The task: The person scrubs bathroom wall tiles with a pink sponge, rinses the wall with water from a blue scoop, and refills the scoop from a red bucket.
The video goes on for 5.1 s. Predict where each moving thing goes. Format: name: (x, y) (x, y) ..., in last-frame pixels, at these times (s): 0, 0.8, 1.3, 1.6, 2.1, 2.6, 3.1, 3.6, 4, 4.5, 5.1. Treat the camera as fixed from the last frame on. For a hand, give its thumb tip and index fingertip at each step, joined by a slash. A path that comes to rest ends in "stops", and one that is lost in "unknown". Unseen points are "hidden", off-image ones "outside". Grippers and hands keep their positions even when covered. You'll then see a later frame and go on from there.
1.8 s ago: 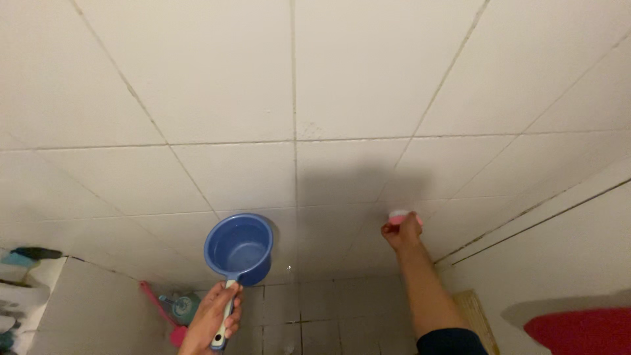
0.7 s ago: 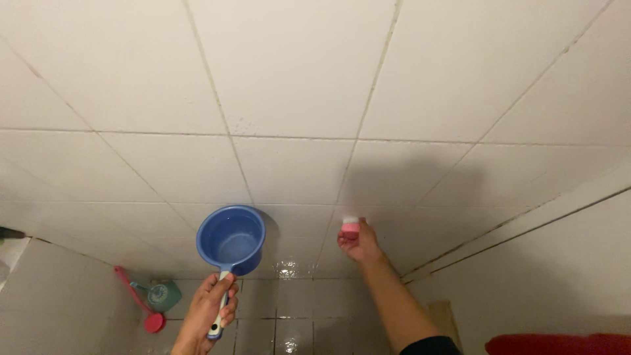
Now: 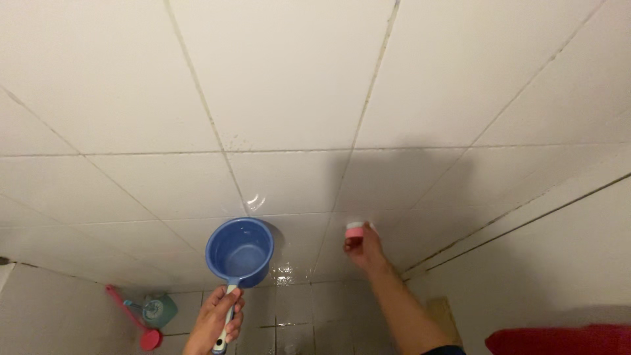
blue plastic water scoop: (240, 254) (238, 255) (236, 252) (243, 250) (246, 256) (242, 258) (240, 261) (243, 263) (246, 266) stops
pink scrub brush with white bristles: (357, 231) (349, 228) (400, 222) (357, 222) (411, 219) (369, 228) (380, 228) (413, 230) (431, 209) (393, 224) (369, 243)
left hand: (236, 292)/(237, 297) (231, 292)/(230, 297) (232, 289)/(233, 294) (239, 285)/(243, 289) (244, 291)/(247, 295) (243, 295)/(246, 298) (242, 297)/(245, 300) (247, 300)/(249, 304) (248, 303)/(249, 307) (240, 309)/(242, 311) (239, 305)/(239, 307)
right hand: (368, 222)/(357, 228) (358, 221)/(352, 227) (408, 214)/(402, 218) (360, 211)/(355, 217) (418, 209)/(412, 212) (375, 215)/(367, 222) (385, 216)/(376, 222) (420, 218)/(411, 222) (427, 203)/(448, 212) (388, 218)/(411, 225) (372, 239)/(366, 239)

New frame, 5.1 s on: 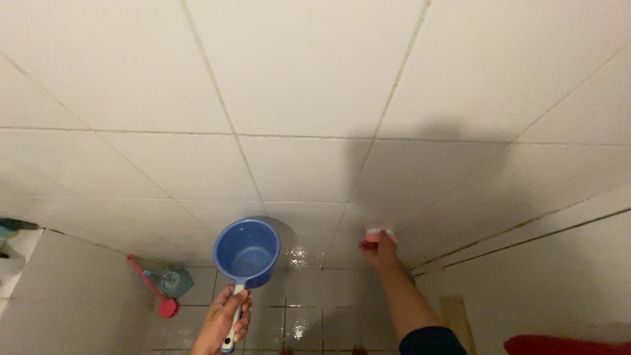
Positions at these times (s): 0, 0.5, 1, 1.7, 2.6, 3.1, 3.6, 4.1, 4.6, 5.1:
blue plastic water scoop: (247, 255) (234, 257) (228, 262) (228, 263) (237, 260) (238, 259) (231, 260) (226, 258) (212, 257) (200, 259)
pink scrub brush with white bristles: (380, 236) (393, 233) (322, 227) (338, 227) (371, 222) (410, 219) (376, 223) (336, 227) (371, 228) (288, 232)
left hand: (244, 292)/(244, 295) (229, 296)/(228, 299) (222, 300)/(222, 302) (221, 302)/(219, 303) (231, 297)/(230, 300) (236, 295)/(234, 298) (230, 296)/(228, 298) (224, 294)/(223, 296) (207, 294)/(204, 296) (196, 294)/(192, 297)
right hand: (382, 231)/(376, 231) (394, 220)/(385, 223) (330, 220)/(321, 221) (343, 224)/(336, 224) (377, 216)/(369, 219) (414, 214)/(407, 217) (387, 217)/(380, 220) (344, 220)/(336, 223) (374, 222)/(366, 224) (290, 226)/(284, 227)

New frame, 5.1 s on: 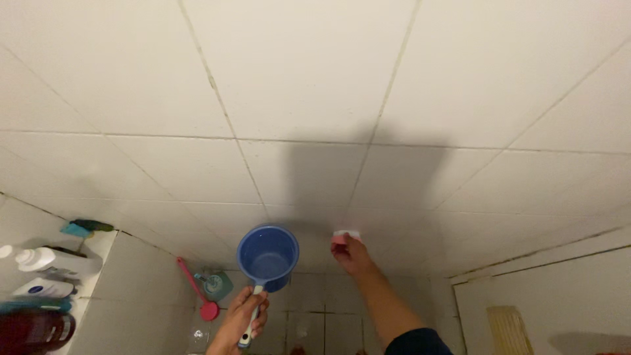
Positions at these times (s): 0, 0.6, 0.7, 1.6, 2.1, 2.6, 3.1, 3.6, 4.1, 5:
blue plastic water scoop: (267, 259) (259, 257) (259, 257) (251, 259) (242, 269) (246, 269) (259, 281) (286, 285) (280, 275) (219, 259)
pink scrub brush with white bristles: (344, 238) (417, 234) (427, 233) (395, 170) (304, 209) (280, 176) (260, 256) (284, 269) (313, 244) (288, 219)
left hand: (264, 294)/(259, 297) (252, 293)/(249, 294) (251, 292)/(248, 294) (242, 294)/(241, 296) (236, 306)/(235, 305) (241, 308)/(240, 309) (258, 316)/(255, 319) (284, 324)/(278, 325) (273, 326)/(272, 317) (190, 284)/(191, 295)
right hand: (347, 232)/(340, 233) (420, 227)/(414, 230) (427, 224)/(425, 228) (378, 173)/(398, 163) (316, 215)/(288, 215) (282, 182)/(255, 179) (266, 272)/(247, 241) (286, 283)/(280, 265) (301, 252)/(294, 227) (281, 253)/(259, 234)

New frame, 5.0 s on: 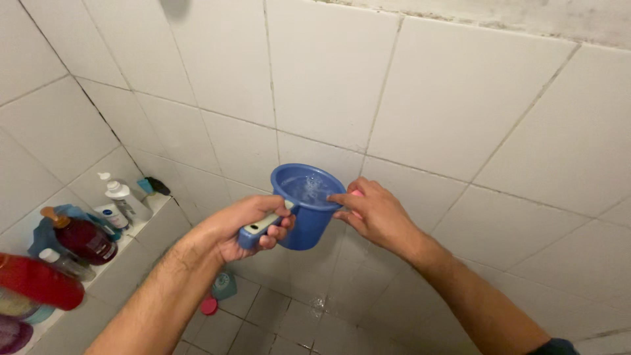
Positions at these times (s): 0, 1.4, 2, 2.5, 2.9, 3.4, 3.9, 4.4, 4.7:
blue plastic water scoop: (304, 205) (416, 95) (504, 90) (611, 109) (584, 112) (463, 74) (407, 87) (357, 194) (338, 225)
pink scrub brush with white bristles: (355, 195) (510, 104) (622, 105) outside outside (572, 83) (490, 101) (410, 195) (374, 227)
left hand: (285, 211)/(283, 219) (391, 116)/(389, 110) (436, 111)/(435, 118) (464, 113)/(457, 122) (452, 110)/(447, 120) (417, 113)/(417, 110) (376, 114)/(375, 111) (322, 172)/(326, 183) (298, 203)/(306, 239)
right hand: (343, 219)/(331, 201) (470, 53)/(461, 60) (591, 44)/(572, 51) outside outside (545, 24)/(527, 36) (465, 48)/(451, 59) (380, 176)/(380, 172) (355, 227)/(355, 220)

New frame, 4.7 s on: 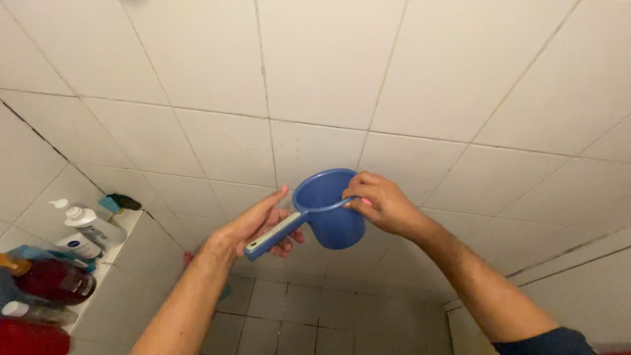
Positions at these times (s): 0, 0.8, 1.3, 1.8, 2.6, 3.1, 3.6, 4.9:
blue plastic water scoop: (328, 206) (304, 237) (324, 238) (297, 248) outside outside outside (62, 333)
pink scrub brush with white bristles: (366, 202) (353, 254) (345, 265) (332, 266) (242, 305) (158, 328) (115, 313) (118, 229)
left hand: (282, 190)/(297, 227) (309, 273)/(301, 258) (328, 297)/(323, 281) (314, 301)/(304, 291) outside outside outside (80, 347)/(98, 349)
right hand: (347, 206)/(345, 198) (356, 238)/(354, 242) (343, 246)/(332, 247) (322, 260)/(322, 257) (241, 294)/(243, 297) (163, 313)/(163, 314) (128, 301)/(125, 303) (120, 221)/(125, 223)

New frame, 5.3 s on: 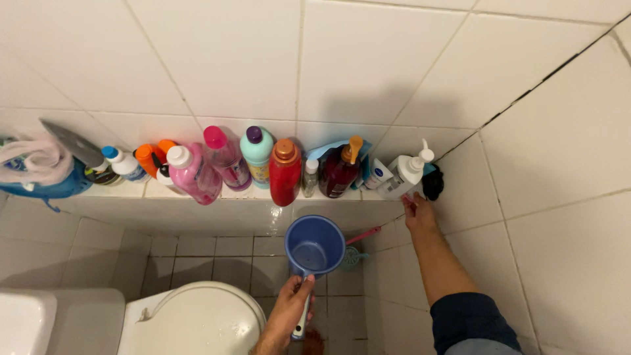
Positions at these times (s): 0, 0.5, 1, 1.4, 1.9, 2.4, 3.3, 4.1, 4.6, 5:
blue plastic water scoop: (314, 248) (300, 257) (245, 301) outside outside outside outside outside outside outside
left hand: (311, 277)/(310, 291) (298, 289)/(297, 301) (245, 341)/(249, 342) outside outside outside outside outside outside outside
right hand: (413, 191)/(413, 188) (408, 210)/(405, 213) (315, 248)/(315, 253) (229, 313)/(227, 309) outside outside outside outside outside outside

